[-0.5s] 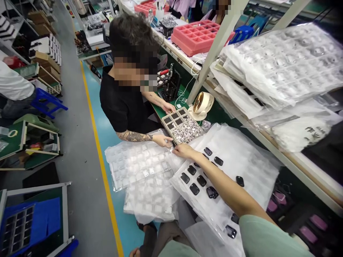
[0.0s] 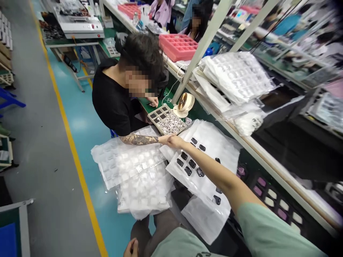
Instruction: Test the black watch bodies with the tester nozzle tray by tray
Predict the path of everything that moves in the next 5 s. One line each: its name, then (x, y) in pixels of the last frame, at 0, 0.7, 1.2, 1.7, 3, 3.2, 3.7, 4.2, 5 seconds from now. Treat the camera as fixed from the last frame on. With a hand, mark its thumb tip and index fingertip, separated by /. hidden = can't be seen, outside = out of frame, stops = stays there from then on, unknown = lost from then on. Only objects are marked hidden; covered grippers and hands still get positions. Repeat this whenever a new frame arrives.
clear plastic tray of black covers with white wrap: (205, 163) (205, 163) (218, 153) (216, 154) (206, 152) (206, 152) (206, 152) (207, 157) (197, 171)
black watch body: hidden hidden (173, 168) (171, 166) (157, 173) (155, 174) (145, 188) (147, 202) hidden
left hand: (136, 234)/(134, 239) (150, 194)/(147, 199) (175, 156)/(176, 161) (176, 155)/(175, 159) unknown
right hand: (165, 144)/(166, 141) (171, 144)/(170, 143) (238, 179)/(243, 175) (231, 172)/(230, 173) (186, 150)/(183, 148) (185, 149)/(182, 149) (197, 139)/(193, 138) (203, 149)/(201, 147) (189, 150)/(189, 154)

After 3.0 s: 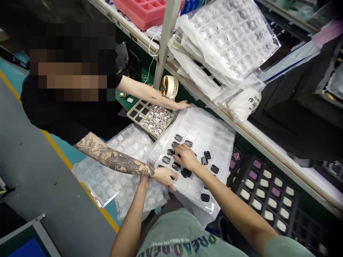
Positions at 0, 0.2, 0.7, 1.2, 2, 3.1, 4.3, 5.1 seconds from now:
clear plastic tray of black covers with white wrap: (194, 157) (194, 157) (194, 157) (195, 162) (185, 183) (189, 173) (191, 169) (194, 167)
black watch body: (148, 184) (147, 185) (138, 205) (144, 216) hidden hidden hidden (149, 166)
right hand: (174, 155)/(170, 152) (172, 154)/(169, 154) (183, 142)/(179, 140) (189, 157)/(187, 153) (171, 171)/(174, 167) (185, 170)/(183, 171) (186, 167)/(185, 170) (169, 164)/(174, 168)

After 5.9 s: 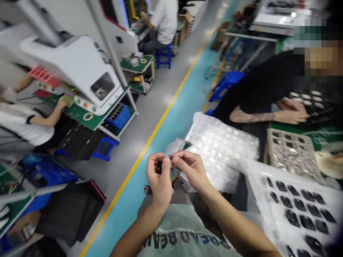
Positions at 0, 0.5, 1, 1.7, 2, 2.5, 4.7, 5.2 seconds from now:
black watch body: (159, 168) outside hidden hidden hidden hidden hidden hidden
small SIM card tray: (171, 157) outside hidden hidden hidden hidden hidden hidden
left hand: (168, 158)/(164, 159) outside unknown
right hand: (172, 159)/(171, 162) outside unknown

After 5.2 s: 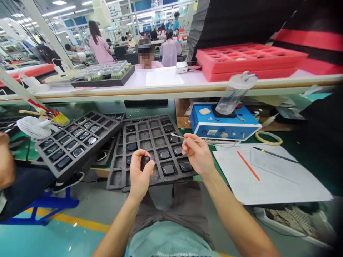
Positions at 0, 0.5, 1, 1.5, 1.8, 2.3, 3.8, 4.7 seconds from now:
black watch body: (145, 163) (163, 129) (171, 127) stops
clear tester hose with nozzle: (194, 141) (196, 120) (188, 124) (186, 125) (186, 125) (186, 126) (193, 123) (194, 123)
left hand: (153, 159)/(147, 154) (170, 130)/(163, 125) (174, 129)/(171, 124) (174, 130)/(171, 124) (174, 129)/(172, 124) (174, 130)/(172, 125) (175, 125)/(169, 123) (175, 126)/(169, 123)
right hand: (187, 138)/(185, 136) (186, 116)/(184, 118) (182, 124)/(179, 124) (181, 126)/(178, 125) (181, 126)/(178, 125) (181, 126)/(178, 125) (181, 120)/(176, 121) (180, 120)/(176, 121)

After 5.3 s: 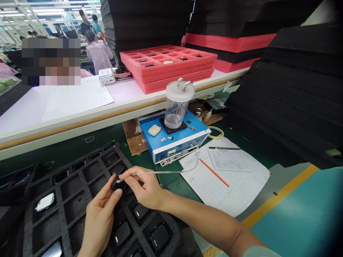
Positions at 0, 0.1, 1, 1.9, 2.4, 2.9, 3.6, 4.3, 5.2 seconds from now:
black watch body: (117, 183) (117, 184) (119, 188) (119, 189) (119, 189) (120, 185) (120, 186) (120, 186) (116, 191)
clear tester hose with nozzle: (147, 172) (147, 172) (139, 179) (138, 180) (138, 181) (143, 175) stops
left hand: (121, 188)/(115, 175) (121, 188)/(115, 175) (122, 193)/(119, 177) (122, 194)/(119, 178) (123, 193)/(119, 178) (122, 189)/(118, 176) (122, 189)/(117, 176) (122, 189)/(117, 176) (116, 192)/(116, 177)
right hand: (125, 179)/(120, 179) (125, 179)/(120, 179) (130, 182)/(124, 182) (130, 182)/(124, 183) (129, 183)/(124, 183) (127, 179)/(121, 181) (127, 179)/(121, 180) (127, 180)/(121, 180) (125, 185)/(121, 187)

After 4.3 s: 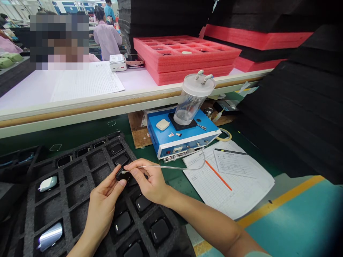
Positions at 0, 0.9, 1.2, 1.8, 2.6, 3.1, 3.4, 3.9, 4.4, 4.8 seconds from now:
black watch body: (123, 176) (119, 180) (120, 184) (117, 199) (92, 200) stops
black watch body: (122, 223) (122, 223) (122, 223) (122, 223) (122, 223) (127, 227) (120, 221) (108, 240) (87, 244) (89, 232)
small SIM card tray: hidden hidden hidden hidden hidden hidden hidden hidden (122, 219) (119, 241)
left hand: (126, 179)/(120, 165) (120, 182)/(120, 166) (117, 193)/(116, 170) unknown
right hand: (132, 170)/(126, 170) (129, 176)/(124, 177) (126, 183)/(122, 184) (126, 203)/(122, 199) (130, 199)/(126, 202) (131, 192)/(129, 199) (130, 209)/(127, 215) (119, 240)/(115, 246) (127, 212)/(127, 216) (122, 200)/(123, 202)

